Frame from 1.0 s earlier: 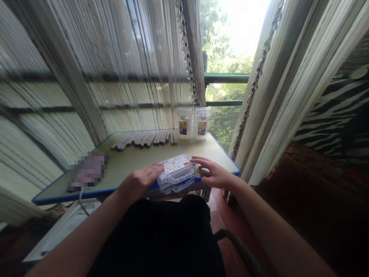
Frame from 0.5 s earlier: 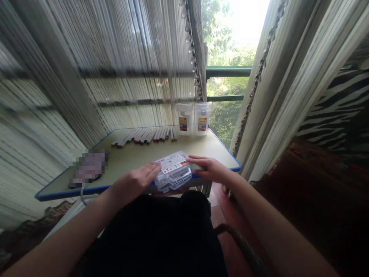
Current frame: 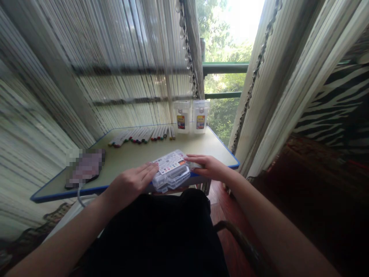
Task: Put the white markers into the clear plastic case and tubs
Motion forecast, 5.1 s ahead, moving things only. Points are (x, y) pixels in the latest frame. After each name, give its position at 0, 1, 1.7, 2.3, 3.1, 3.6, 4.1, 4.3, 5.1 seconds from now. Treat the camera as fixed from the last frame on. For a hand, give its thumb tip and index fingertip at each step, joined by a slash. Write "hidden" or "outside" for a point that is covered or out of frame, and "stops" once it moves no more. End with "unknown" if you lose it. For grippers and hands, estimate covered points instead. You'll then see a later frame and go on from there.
flat clear marker case with handle: (171, 170) (169, 166) (171, 162) (171, 161) stops
left hand: (146, 178)/(160, 170) (163, 192)/(158, 166) (169, 171)/(162, 156) (164, 173)/(162, 159) (162, 178)/(163, 158) (161, 178)/(162, 158) (162, 178)/(163, 158) (162, 178)/(162, 158) (162, 171)/(162, 158)
right hand: (192, 170)/(183, 158) (191, 171)/(183, 158) (190, 169)/(186, 158) (191, 164)/(186, 158) (188, 162)/(187, 157) (188, 160)/(186, 155) stops

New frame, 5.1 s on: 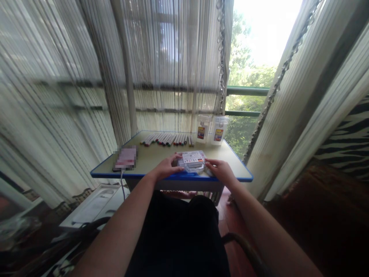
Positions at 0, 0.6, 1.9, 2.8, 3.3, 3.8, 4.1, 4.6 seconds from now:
left hand: (185, 170)/(184, 159) (185, 169)/(184, 160) (184, 168)/(184, 159) (177, 169)/(183, 158) (181, 161)/(182, 154) (182, 161)/(179, 153) (181, 163)/(179, 154) (181, 163)/(181, 158)
right hand: (206, 163)/(204, 160) (206, 163)/(204, 160) (206, 163)/(204, 160) (206, 163)/(205, 158) (207, 165)/(209, 149) (205, 164)/(203, 157) stops

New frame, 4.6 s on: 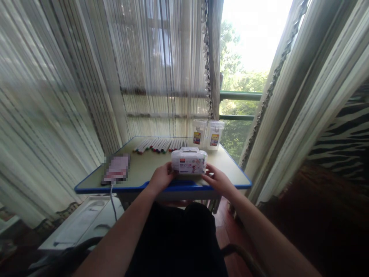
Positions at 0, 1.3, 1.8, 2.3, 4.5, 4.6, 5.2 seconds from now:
flat clear marker case with handle: (189, 162) (219, 128) (224, 129) (226, 129) (188, 112) (187, 109) (200, 110)
clear plastic tub with closed lid: (199, 134) (199, 130) (193, 123) (189, 149) (189, 166) stops
clear plastic tub with loose hinged lid: (215, 135) (215, 135) (215, 135) (215, 135) hidden (221, 128) (196, 149)
left hand: (179, 172)/(178, 166) (203, 129)/(197, 119) (199, 118)/(195, 109) (196, 146)/(207, 143) (186, 118)/(186, 115) (185, 115)/(185, 113) (197, 118)/(197, 114)
right hand: (203, 175)/(202, 164) (233, 132)/(234, 132) (241, 134)/(239, 132) (242, 134)/(240, 133) unknown

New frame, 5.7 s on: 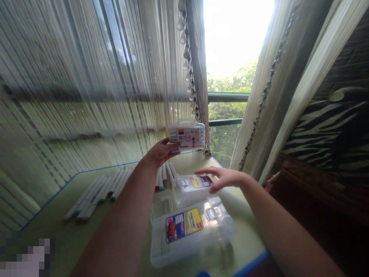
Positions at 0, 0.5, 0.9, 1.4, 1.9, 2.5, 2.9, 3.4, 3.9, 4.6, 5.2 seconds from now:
flat clear marker case with handle: (187, 137) (197, 153) (197, 161) (198, 163) (205, 170) (202, 179) stops
clear plastic tub with closed lid: (191, 232) (191, 232) (191, 232) (191, 232) (191, 232) (191, 232) (191, 232) (191, 232) (195, 246) (157, 209) (115, 188)
clear plastic tub with loose hinged lid: (194, 188) (197, 191) (197, 191) (197, 191) (197, 191) (197, 191) (197, 191) (200, 196) (201, 204) (200, 204) (205, 153)
left hand: (182, 145)/(179, 139) (191, 158)/(189, 153) (191, 163)/(185, 159) (193, 183)/(196, 179) (191, 187)/(192, 184) (184, 166)/(179, 164) (188, 138)/(184, 145) (173, 206)/(172, 199) outside/(176, 240) (151, 264)/(109, 229) (133, 215)/(99, 209)
right hand: (209, 192)/(196, 173) (206, 160)/(206, 155) (206, 161)/(205, 164) (206, 161)/(206, 166) (215, 169)/(216, 175) (216, 156)/(220, 154) (210, 184)/(201, 180) (219, 203)/(211, 196) (219, 214)/(211, 202) (215, 231)/(208, 192) (201, 171)/(212, 158)

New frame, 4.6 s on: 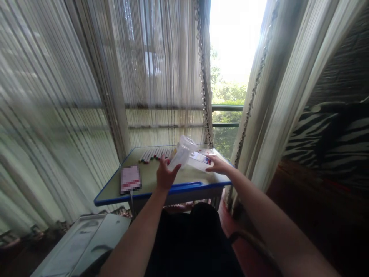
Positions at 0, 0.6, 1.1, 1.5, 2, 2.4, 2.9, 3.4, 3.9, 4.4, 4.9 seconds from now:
clear plastic tub with closed lid: (181, 154) (165, 144) (172, 147) (178, 144) (203, 143) (203, 144) (205, 148) stops
clear plastic tub with loose hinged lid: (200, 161) (206, 139) (206, 144) (211, 141) (225, 136) (220, 138) (185, 147) (170, 151) (169, 151) (167, 154) (164, 154)
left hand: (180, 164)/(165, 154) (172, 153)/(160, 150) (180, 152)/(173, 147) (184, 151)/(172, 141) (203, 146)/(198, 138) (203, 148)/(199, 140) (186, 155)/(167, 141) (176, 151)/(157, 144) (179, 157)/(161, 148) (170, 161)/(157, 147) (170, 162)/(153, 149)
right hand: (206, 171)/(205, 157) (203, 148)/(211, 142) (201, 151)/(209, 147) (206, 147)/(215, 144) (217, 142)/(231, 139) (213, 145)/(226, 141) (186, 157)/(193, 146) (178, 161)/(180, 150) (188, 161)/(184, 157) (187, 162)/(183, 161) (186, 165)/(185, 161)

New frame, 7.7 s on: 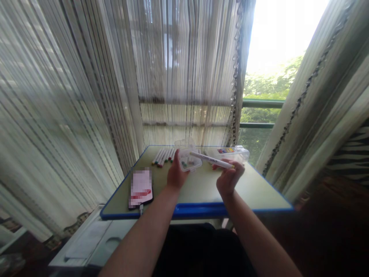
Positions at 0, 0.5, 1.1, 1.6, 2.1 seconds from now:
white marker with yellow cap: (212, 160) (197, 163) (193, 164) (189, 167) (187, 166)
right hand: (233, 170)/(230, 165) (201, 169)/(201, 164) (199, 170)/(195, 164) (195, 172)/(192, 167) (208, 163)/(205, 157)

